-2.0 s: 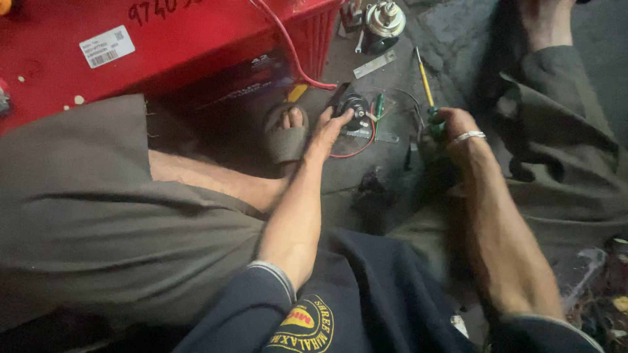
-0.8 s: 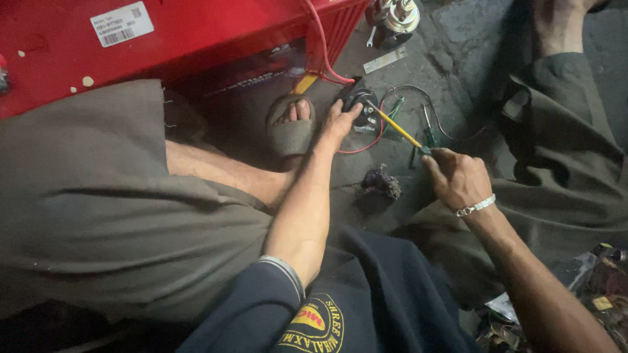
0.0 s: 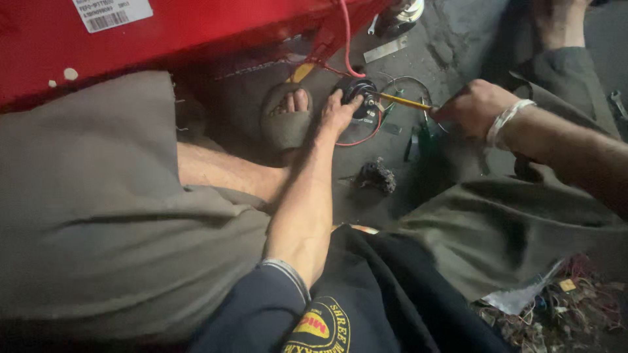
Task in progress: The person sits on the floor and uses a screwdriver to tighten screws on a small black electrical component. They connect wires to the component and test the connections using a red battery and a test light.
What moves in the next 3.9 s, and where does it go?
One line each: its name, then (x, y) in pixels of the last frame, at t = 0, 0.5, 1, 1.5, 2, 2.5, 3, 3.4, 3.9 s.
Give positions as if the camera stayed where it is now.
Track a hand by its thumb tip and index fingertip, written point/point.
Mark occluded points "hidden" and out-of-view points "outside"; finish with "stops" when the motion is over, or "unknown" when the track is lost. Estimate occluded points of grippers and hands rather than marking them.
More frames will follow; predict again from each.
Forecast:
yellow screwdriver with green handle: (422, 106) (413, 102) (410, 107) (414, 109) (474, 65) (464, 84) stops
thin black test wire: (420, 84) (420, 84) (420, 84) (420, 84) (420, 84) (420, 84) (428, 101) stops
right hand: (451, 122)/(445, 123) (430, 113)/(412, 97) (447, 136)/(423, 105) (437, 134)/(427, 110) (480, 75)/(486, 59) (465, 120)/(472, 135) (383, 140)/(385, 138) (381, 132)/(384, 135) (379, 136)/(385, 141)

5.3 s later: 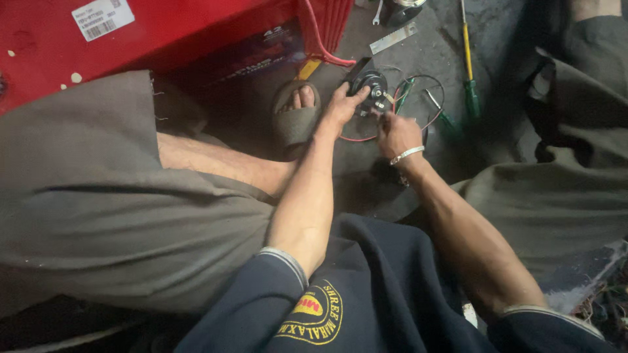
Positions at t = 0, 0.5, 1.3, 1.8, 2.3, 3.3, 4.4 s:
yellow screwdriver with green handle: (468, 62) (468, 62) (468, 62) (471, 60) (489, 29) (417, 120) (418, 99)
thin black test wire: (439, 83) (441, 83) (441, 83) (434, 71) stops
left hand: (367, 88)/(362, 85) (364, 87)/(363, 84) (364, 89)/(362, 87) (367, 91)/(363, 86) (363, 89)/(357, 85) (367, 86)/(360, 83) (366, 86)/(346, 80)
right hand: (380, 124)/(383, 124) (386, 117)/(391, 120) (397, 108)/(402, 114) (482, 91)/(493, 91) (489, 62)/(493, 54) (431, 134)/(439, 122) (420, 105)/(424, 104)

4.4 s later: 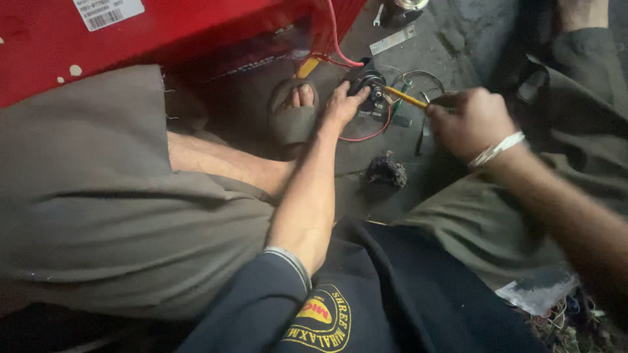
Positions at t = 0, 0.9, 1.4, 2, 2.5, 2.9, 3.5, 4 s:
yellow screwdriver with green handle: (423, 105) (429, 98) (434, 98) (470, 40) (461, 47) stops
thin black test wire: (434, 76) (434, 76) (434, 76) (434, 76) (434, 76) (428, 79) (437, 95) (439, 96)
left hand: (367, 88)/(346, 80) (368, 85)/(347, 78) (365, 87)/(344, 80) (360, 89)/(344, 82) (359, 91)/(355, 87) (360, 90)/(353, 85) (364, 91)/(358, 87) (365, 91)/(362, 88)
right hand: (426, 111)/(429, 110) (458, 114)/(450, 108) (462, 118)/(443, 96) (494, 56)/(497, 37) (495, 124)/(515, 125) (430, 121)/(427, 116) (386, 126)/(387, 121) (386, 119)/(387, 121)

